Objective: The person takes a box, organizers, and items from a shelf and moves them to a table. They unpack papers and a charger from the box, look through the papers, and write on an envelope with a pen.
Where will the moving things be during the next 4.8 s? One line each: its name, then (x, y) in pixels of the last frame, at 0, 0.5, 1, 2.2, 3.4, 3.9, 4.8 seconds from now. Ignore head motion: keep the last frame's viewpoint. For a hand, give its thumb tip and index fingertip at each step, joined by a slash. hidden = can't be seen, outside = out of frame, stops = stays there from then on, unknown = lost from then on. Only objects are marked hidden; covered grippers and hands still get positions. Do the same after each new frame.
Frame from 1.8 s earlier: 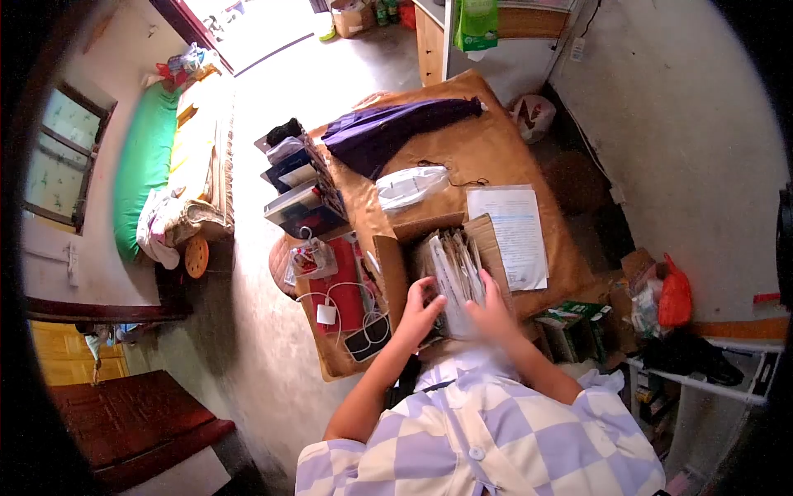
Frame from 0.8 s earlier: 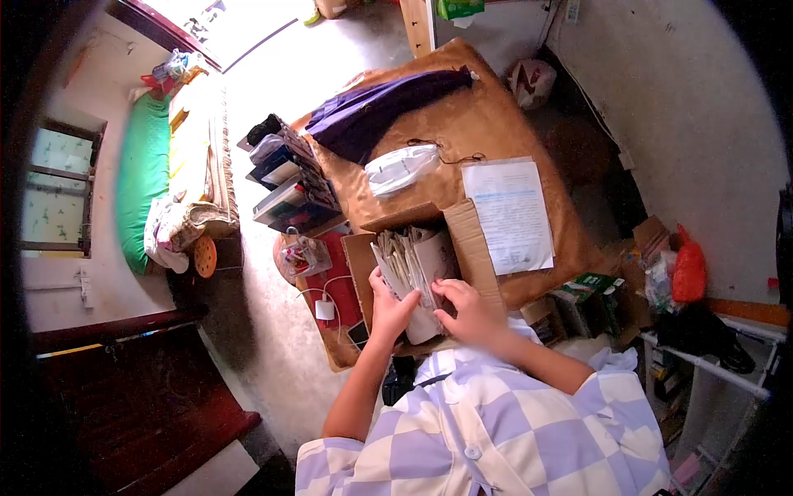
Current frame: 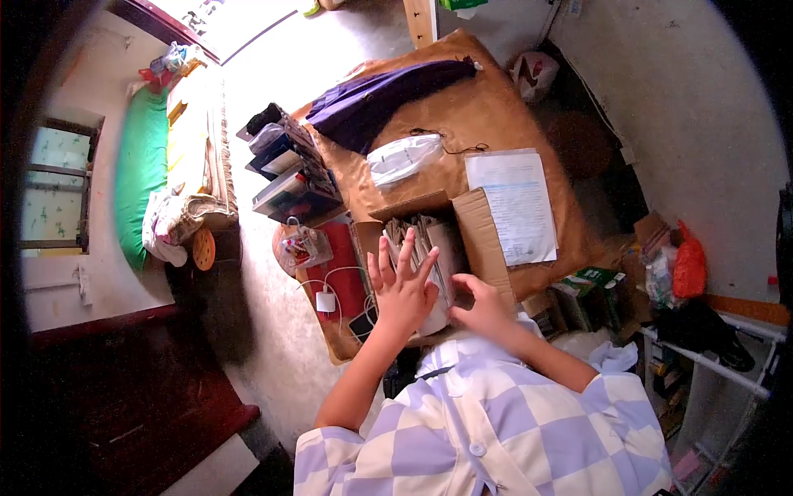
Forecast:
white envelope with cartoon print: hidden hidden hidden hidden hidden (474, 269) (444, 275)
stack of papers and envelopes: (414, 267) (413, 265) (416, 265) (413, 263) (402, 256) (400, 261) (395, 265)
small white folded paper: hidden hidden (479, 263) (396, 252) (380, 244) (378, 243) hidden
left hand: (426, 282)/(432, 254) (428, 280)/(429, 255) (425, 282)/(427, 255) (443, 280)/(444, 266) (430, 286)/(429, 260) (421, 284)/(423, 256) (430, 311)/(441, 299)
right hand: (452, 309)/(456, 275) (457, 310)/(458, 283) (500, 284)/(504, 262) (461, 277)/(461, 253) (436, 298)/(454, 271) (492, 283)/(481, 274) (511, 282)/(495, 260)

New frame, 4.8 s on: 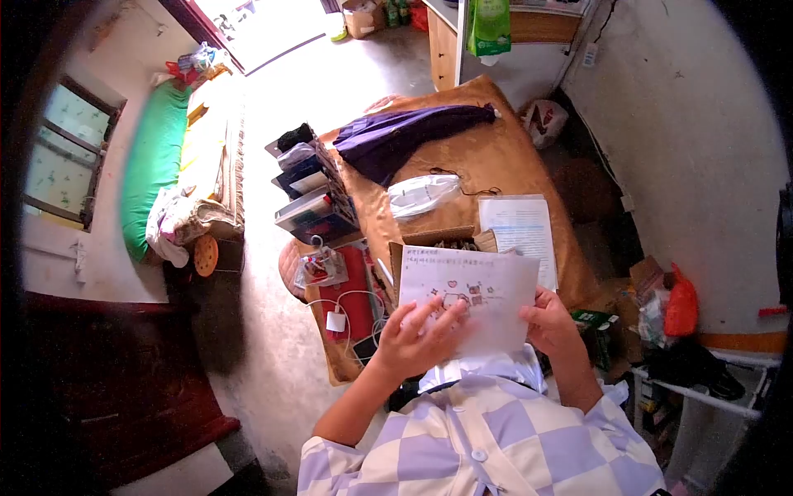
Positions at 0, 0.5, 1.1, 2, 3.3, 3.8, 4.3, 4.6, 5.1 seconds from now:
white envelope with cartoon print: (468, 298) (407, 270) (421, 270) (413, 303) (422, 300) (444, 289) (454, 280) (449, 283) (446, 283)
small photo card: hidden (522, 271) (507, 265) stops
stack of papers and envelopes: (448, 271) (463, 259) stops
left hand: (454, 329)/(466, 318) (387, 289)/(390, 280) (399, 295)/(391, 278) (412, 319)/(381, 269) (421, 322)/(416, 304) (418, 316)/(411, 312) (422, 327)/(426, 316) (432, 328)/(433, 314) (451, 336)/(451, 328)
right hand: (525, 306)/(511, 288) (528, 270)/(530, 268) (463, 290)/(476, 252) (448, 333)/(444, 313) (468, 315)/(467, 309) (485, 283)/(487, 276) (494, 268)/(496, 263) (492, 274)/(494, 269) (487, 281)/(490, 275)

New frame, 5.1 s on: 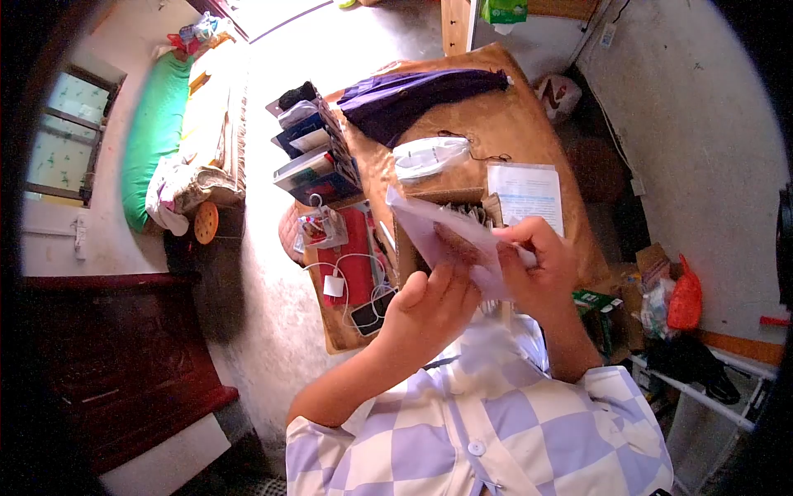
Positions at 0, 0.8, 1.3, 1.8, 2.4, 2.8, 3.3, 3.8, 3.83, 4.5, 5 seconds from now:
white envelope with cartoon print: (454, 243) (449, 258) (461, 254) (463, 239) (462, 246) (469, 264) (470, 267) (471, 260) (471, 260) (465, 279) (465, 287)
left hand: (456, 304)/(456, 295) (437, 325)/(441, 318) (452, 314)/(457, 305) (464, 300)/(481, 291) (461, 315)/(479, 290) (445, 308)/(467, 281) (442, 304)/(468, 278) (447, 311)/(452, 290) (446, 310)/(449, 291) (450, 317)/(453, 310) (447, 336)/(455, 316)
right hand: (501, 242)/(504, 236) (505, 256)/(508, 245) (507, 258)/(505, 247) (510, 251)/(508, 228) (506, 263)/(498, 225) (502, 262)/(491, 223) (501, 267)/(484, 236) (495, 261)/(487, 247) (495, 262)/(487, 249) (495, 263)/(484, 262) (510, 255)/(482, 259)

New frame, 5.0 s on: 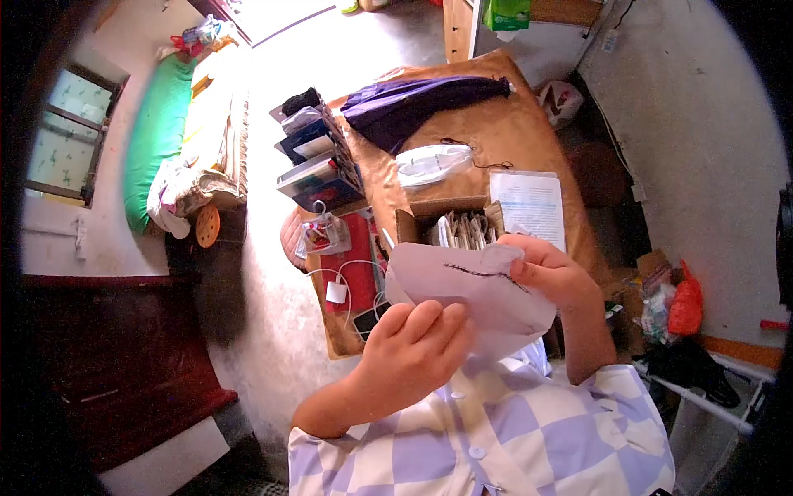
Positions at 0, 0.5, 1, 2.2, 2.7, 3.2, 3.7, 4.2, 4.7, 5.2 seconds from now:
white envelope with cartoon print: (471, 295) (472, 300) (466, 311) (451, 252) (449, 256) (451, 259) (454, 258) (416, 256) (273, 358) (296, 342)
left hand: (453, 343)/(461, 324) (446, 357)/(453, 349) (439, 348)/(442, 343) (419, 309)/(421, 272) (421, 328)/(428, 280) (422, 332)/(429, 280) (424, 331)/(435, 280) (385, 305)/(391, 277) (281, 359)/(279, 342) (319, 355)/(321, 356)
right hand: (515, 264)/(487, 267) (512, 279)/(490, 278) (512, 290)/(498, 279) (507, 261)/(503, 232) (508, 262)/(503, 229) (512, 239)/(515, 197) (514, 237)/(512, 206) (535, 241)/(533, 207) outside (307, 251)/(309, 243)

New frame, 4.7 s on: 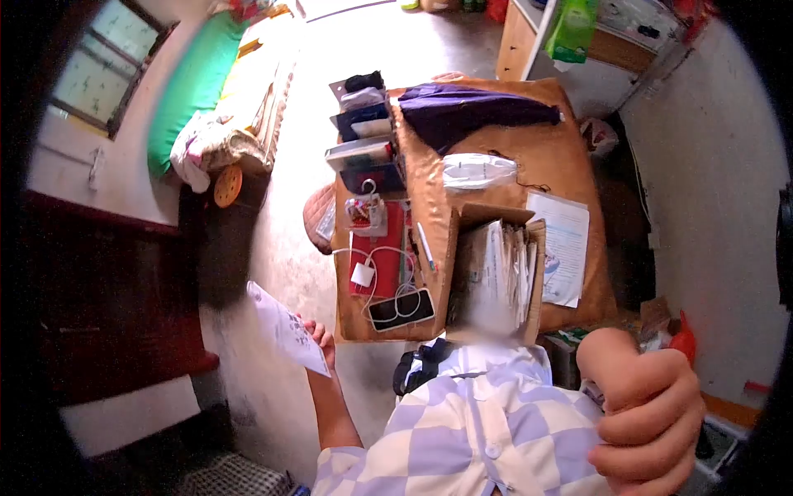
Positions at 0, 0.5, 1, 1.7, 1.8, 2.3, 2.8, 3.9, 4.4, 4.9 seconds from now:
white envelope with cartoon print: (287, 327) (310, 316) (327, 290) (348, 247) (371, 252) (371, 312) (340, 330) (364, 283) (373, 265) (373, 276)
white multicolor pen: (425, 244) (425, 244) (432, 254) (460, 292) (488, 321) (606, 277) (505, 352) (405, 283) (388, 280) (374, 288)
white charger with cable: (362, 274) (362, 274) (362, 274) (362, 274) (362, 274) (362, 274) (362, 274) (399, 254) (421, 258) (421, 258)
left hand: (296, 330)/(297, 312) (331, 334)/(333, 335) (323, 320)/(328, 309) (331, 296)/(332, 276) (349, 301)/(350, 278) (366, 354)/(366, 336) (334, 361)/(338, 348) (348, 320)/(355, 321) (367, 302)/(366, 281) (366, 294)/(363, 281)
right hand: (605, 495)/(607, 489) (383, 220)/(384, 213) (422, 223)/(430, 211) (473, 284)/(443, 289) (500, 317)/(473, 322) (638, 261)/(605, 286) (552, 335)/(515, 347) (397, 266)/(404, 266) (364, 266)/(372, 265) (354, 269)/(362, 269)

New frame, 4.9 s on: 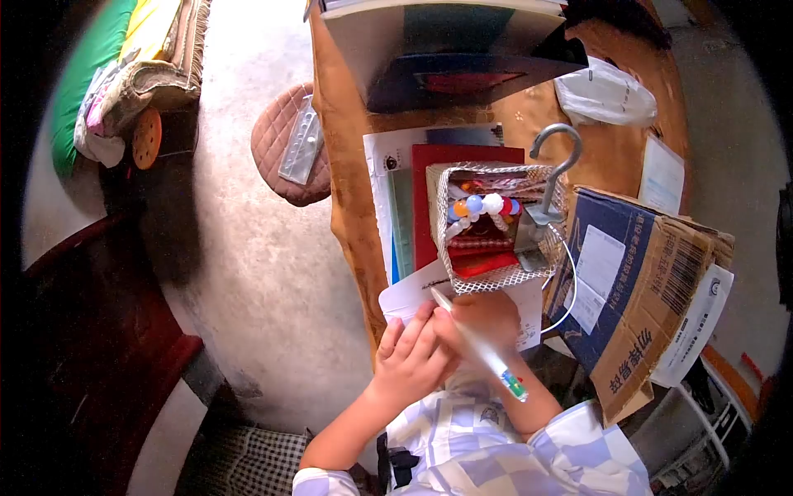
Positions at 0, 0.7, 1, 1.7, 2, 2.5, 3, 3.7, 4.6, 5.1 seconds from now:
white multicolor pen: (480, 345) (478, 348) (484, 346) (482, 345) (487, 346) (490, 349) (493, 354) (485, 345) (541, 365) (577, 360)
left hand: (458, 352)/(445, 327) (458, 351)/(443, 328) (456, 353)/(444, 332) (455, 349)/(442, 330) (455, 349)/(443, 331) (455, 349)/(442, 332) (454, 349)/(441, 334) (454, 348)/(444, 329) (416, 343)/(404, 330) (417, 342)/(410, 333)
right hand: (432, 318)/(444, 308) (434, 310)/(447, 309) (434, 315)/(448, 317) (435, 318)/(449, 314) (438, 312)/(452, 308) (442, 310)/(455, 316) (441, 310)/(450, 315) (436, 314)/(454, 319) (483, 337)/(501, 336) (565, 338)/(575, 334)

